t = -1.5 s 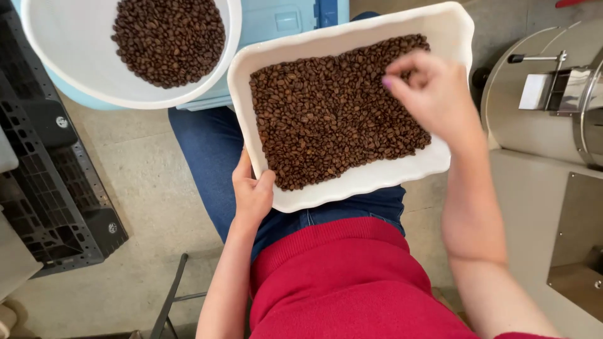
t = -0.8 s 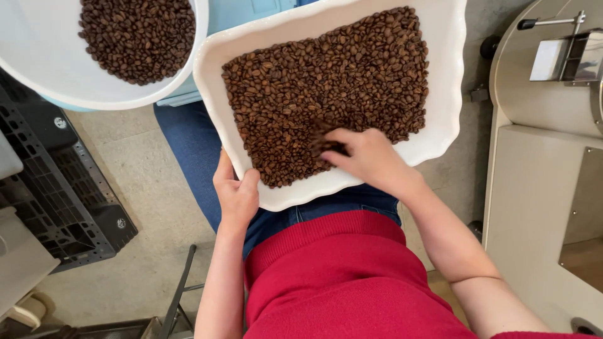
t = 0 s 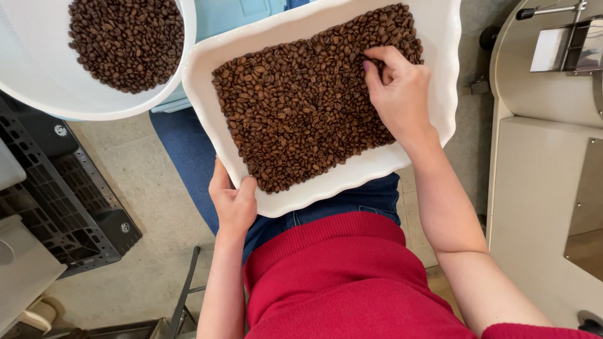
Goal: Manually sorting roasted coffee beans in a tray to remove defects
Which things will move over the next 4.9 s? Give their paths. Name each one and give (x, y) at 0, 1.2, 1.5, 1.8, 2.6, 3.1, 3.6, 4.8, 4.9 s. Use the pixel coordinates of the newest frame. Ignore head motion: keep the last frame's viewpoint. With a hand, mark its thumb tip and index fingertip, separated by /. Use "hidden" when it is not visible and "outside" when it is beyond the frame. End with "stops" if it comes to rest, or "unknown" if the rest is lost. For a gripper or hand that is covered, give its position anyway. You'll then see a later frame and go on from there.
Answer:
small handful of coffee beans: hidden hidden hidden hidden (359, 127) (336, 119) hidden hidden hidden
left hand: (246, 180)/(243, 150) (246, 180)/(223, 136) (246, 180)/(223, 136) stops
right hand: (369, 62)/(364, 59) (387, 102)/(376, 111) (358, 116)/(350, 113) (355, 115)/(348, 112) (362, 100)/(335, 111) (335, 86)/(299, 101) (114, 52)/(83, 52) (306, 131)/(295, 132) (328, 125)/(309, 126)

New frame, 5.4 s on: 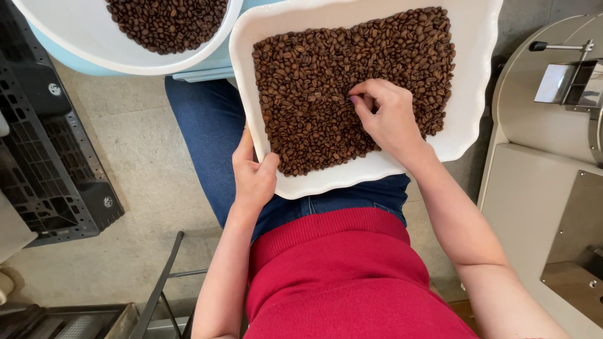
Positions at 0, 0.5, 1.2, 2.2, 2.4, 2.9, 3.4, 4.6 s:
few roasted coffee beans: hidden hidden (340, 97) (374, 102) (374, 103) hidden hidden hidden
left hand: (269, 156)/(252, 108) (269, 156)/(252, 108) (271, 156)/(253, 107) (270, 158)/(254, 111) (270, 158)/(254, 110) (269, 157)/(253, 108) (271, 154)/(264, 111) (271, 154)/(265, 113)
right hand: (359, 95)/(351, 93) (346, 94)/(338, 91) (350, 95)/(339, 99) (377, 108)/(365, 95) (378, 110)/(364, 96) (383, 100)/(370, 95) (382, 56)/(374, 57) (376, 65)/(365, 68)

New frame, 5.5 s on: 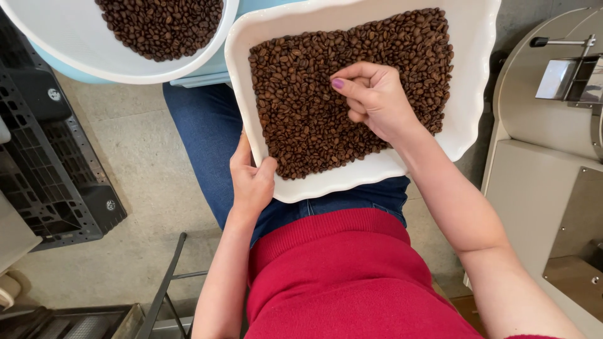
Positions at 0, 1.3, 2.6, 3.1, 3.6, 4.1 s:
left hand: (270, 160)/(263, 118) (270, 160)/(259, 115) (271, 160)/(262, 113) (271, 160)/(262, 117) (269, 163)/(251, 115) (268, 164)/(251, 116)
right hand: (334, 82)/(334, 81) (349, 81)/(326, 72) (403, 81)/(398, 70) (357, 89)/(351, 88) (327, 92)/(320, 90) (357, 124)/(350, 126)

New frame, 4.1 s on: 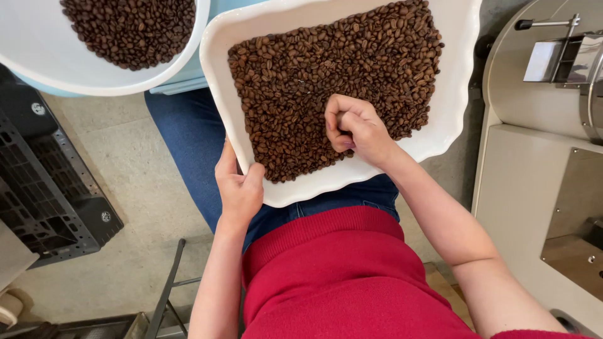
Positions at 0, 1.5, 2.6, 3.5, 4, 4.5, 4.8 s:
left hand: (253, 169)/(232, 122) (255, 166)/(252, 127) (254, 168)/(231, 119) stops
right hand: (339, 123)/(332, 126) (415, 84)/(407, 90) (363, 108)/(358, 105) (366, 116)/(355, 116) (384, 107)/(375, 105) (343, 126)/(332, 123) (291, 160)/(278, 152)

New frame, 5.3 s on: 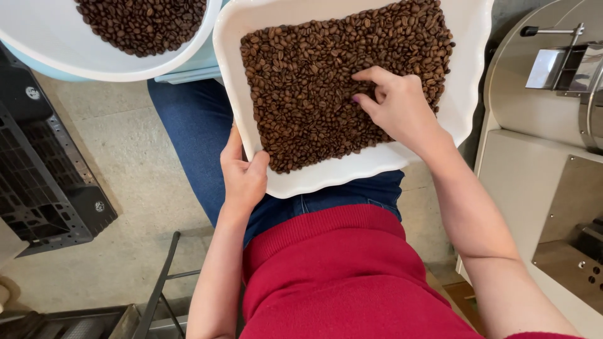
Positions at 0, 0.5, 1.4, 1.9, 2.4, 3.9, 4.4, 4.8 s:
right hand: (359, 100)/(352, 83) (351, 106)/(344, 101) (351, 98)/(344, 92) (331, 95)/(328, 91) (339, 89)/(338, 90) (369, 115)/(366, 119) (345, 122)/(332, 124) (331, 123)/(325, 120)

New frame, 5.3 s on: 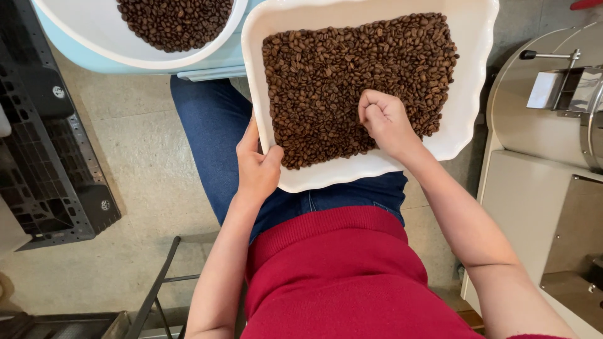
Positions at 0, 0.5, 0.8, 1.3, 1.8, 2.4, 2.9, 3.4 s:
right hand: (366, 115)/(359, 123) (340, 124)/(336, 122) (341, 121)/(339, 119) (368, 125)/(360, 131) (346, 142)/(340, 139) (354, 131)/(341, 143) (322, 148)/(317, 145) (339, 133)/(332, 145)

